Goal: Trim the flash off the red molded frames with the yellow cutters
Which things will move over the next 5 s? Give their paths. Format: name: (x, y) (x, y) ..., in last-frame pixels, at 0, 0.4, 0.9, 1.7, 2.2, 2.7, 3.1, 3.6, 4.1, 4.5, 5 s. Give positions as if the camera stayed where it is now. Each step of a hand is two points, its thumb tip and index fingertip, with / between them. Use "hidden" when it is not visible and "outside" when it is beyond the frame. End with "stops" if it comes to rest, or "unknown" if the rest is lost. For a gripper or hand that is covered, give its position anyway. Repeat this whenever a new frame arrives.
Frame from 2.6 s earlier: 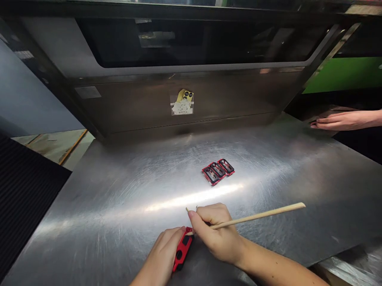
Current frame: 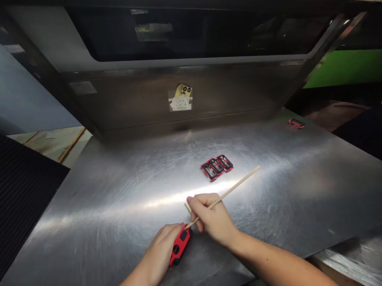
red and black molded frame: (180, 245) (179, 244) (180, 245) (180, 244) (181, 243) (181, 243) (181, 243) (180, 242) (176, 241) (166, 234) (165, 231)
wooden stick: (221, 199) (221, 200) (217, 201) (227, 207) (237, 215) (239, 217) (240, 218) (243, 214) (246, 234) (189, 184) (187, 184)
left hand: (179, 229)/(188, 229) (179, 224)/(190, 230) (179, 229)/(190, 233) (181, 236)/(191, 230) (181, 234)/(191, 228) (179, 231)/(191, 227) (179, 230)/(191, 227) (178, 233)/(189, 228) (180, 225)/(181, 239) (166, 206)/(177, 238) (162, 206)/(176, 234)
right hand: (186, 198)/(193, 223) (187, 197)/(193, 224) (181, 201)/(190, 227) (186, 204)/(200, 230) (190, 207)/(208, 230) (190, 208)/(209, 231) (191, 207)/(210, 230) (193, 204)/(208, 231) (196, 192)/(193, 207) (185, 198)/(183, 190) (197, 192)/(188, 188)

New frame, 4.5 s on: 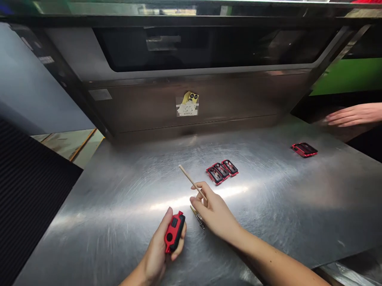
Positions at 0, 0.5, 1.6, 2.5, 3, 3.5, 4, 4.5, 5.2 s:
red and black molded frame: (174, 233) (173, 231) (176, 232) (179, 230) (185, 220) (179, 225) (177, 224) (178, 223) (177, 229)
wooden stick: (196, 187) (194, 186) (209, 179) stops
left hand: (175, 207)/(184, 238) (171, 207)/(183, 234) (162, 211)/(171, 235) (179, 214)/(176, 232) (175, 209)/(171, 230) (174, 210)/(177, 229) (167, 204)/(177, 228) (169, 204)/(177, 232) (174, 211)/(187, 235)
right hand: (191, 200)/(190, 192) (202, 195)/(194, 191) (176, 257)/(182, 236) (191, 229)/(181, 222) (178, 236)/(176, 210) (176, 233)/(173, 221) (181, 214)/(181, 224) (182, 212)/(179, 227) (183, 219)/(182, 229)

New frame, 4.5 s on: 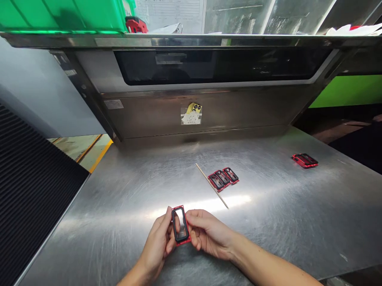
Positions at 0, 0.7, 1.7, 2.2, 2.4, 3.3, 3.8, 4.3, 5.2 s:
red and black molded frame: (181, 225) (180, 230) (172, 225) (173, 225) (176, 229) (176, 227) (177, 227) (178, 227) (180, 232)
yellow-handled cutters: hidden hidden (199, 223) (195, 224) (192, 225) (186, 232) (184, 236) (186, 238) (187, 207)
left hand: (174, 205)/(179, 234) (177, 213)/(188, 238) (169, 208)/(179, 233) (175, 207)/(185, 219) (179, 210)/(188, 225) (173, 207)/(183, 231) (176, 208)/(183, 225) (178, 209)/(181, 231) (178, 212)/(185, 235)
right hand: (185, 214)/(182, 229) (186, 219)/(185, 231) (208, 221)/(190, 216) (199, 227)/(194, 227) (194, 232)/(188, 226) (180, 240)/(179, 233) (178, 245)/(176, 238) (180, 243)/(175, 243) (184, 228)/(175, 207)

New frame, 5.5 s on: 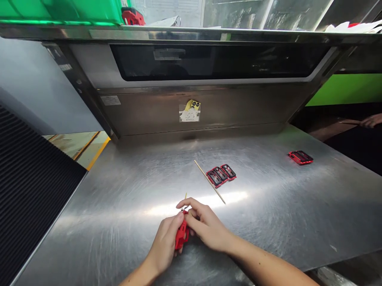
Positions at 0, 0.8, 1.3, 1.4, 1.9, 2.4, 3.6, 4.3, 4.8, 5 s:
red and black molded frame: (182, 230) (172, 222) (172, 229) (172, 232) (174, 231) (180, 210) (137, 218) (112, 221) stops
wooden stick: (209, 181) (209, 181) (209, 181) (209, 181) (209, 181) (209, 181) (211, 182) (204, 166) (193, 171) (194, 174)
red and black molded frame: (214, 178) (214, 178) (214, 178) (214, 178) (214, 178) (214, 178) (214, 178) (213, 178) (198, 179) (182, 197)
left hand: (184, 212)/(187, 236) (175, 207)/(175, 240) (174, 212)/(175, 246) (175, 212)/(174, 247) (171, 206)/(176, 245) (173, 211)/(181, 232) (146, 209)/(137, 225) (183, 210)/(176, 207) (177, 199)/(178, 191) (171, 199)/(180, 202)
right hand: (185, 219)/(175, 212) (181, 222)/(171, 206) (180, 232)/(173, 205) (180, 234)/(174, 206) (180, 229)/(178, 215) (188, 203)/(189, 220) (218, 196)/(216, 194) (218, 180)/(215, 180) (200, 186)/(202, 193) (181, 201)/(188, 210)

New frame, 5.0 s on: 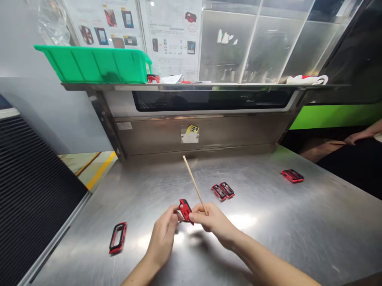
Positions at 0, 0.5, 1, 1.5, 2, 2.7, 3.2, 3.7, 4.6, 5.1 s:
wooden stick: (196, 188) (224, 200) (215, 205) (207, 200) (203, 199) (198, 204) (197, 205) (196, 202) (206, 199) (215, 191)
red and black molded frame: (186, 211) (181, 226) (182, 231) (188, 222) (188, 229) (184, 228) (184, 228) (180, 228) (184, 232) (184, 231)
left hand: (177, 211)/(184, 216) (176, 210)/(183, 238) (178, 212)/(185, 246) (179, 228)/(185, 211) (195, 235)/(191, 219) (182, 215)/(187, 233) (185, 217)/(188, 231) (186, 223)/(183, 230) (190, 223)/(187, 235) (189, 224)/(185, 235)
right hand: (186, 214)/(192, 224) (200, 205)/(190, 219) (198, 211)/(189, 217) (194, 211)/(192, 227) (193, 213)/(187, 233) (186, 232)/(188, 253) (185, 232)/(188, 256) (187, 217)/(193, 229) (210, 208)/(209, 208) (194, 241)/(187, 208)

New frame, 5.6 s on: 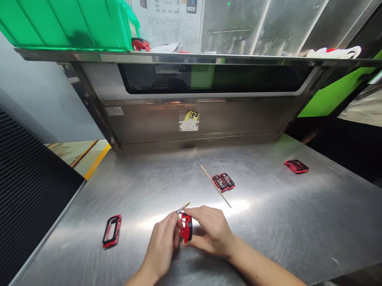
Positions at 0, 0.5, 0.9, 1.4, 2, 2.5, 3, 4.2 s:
red and black molded frame: (186, 227) (188, 233) (187, 233) (187, 226) (188, 224) (181, 225) (181, 223) (184, 219)
left hand: (179, 213)/(180, 233) (185, 222)/(184, 240) (184, 219)/(184, 240) (181, 223)/(188, 230) (182, 234)/(191, 234) (175, 206)/(177, 225) (177, 205)/(179, 223) (183, 219)/(188, 219)
right hand: (182, 246)/(181, 215) (188, 240)/(197, 244) (190, 220)/(194, 247) (187, 232)/(190, 232) (187, 234)/(186, 212) (186, 217)/(184, 238) (185, 215)/(182, 237) (189, 209)/(188, 228)

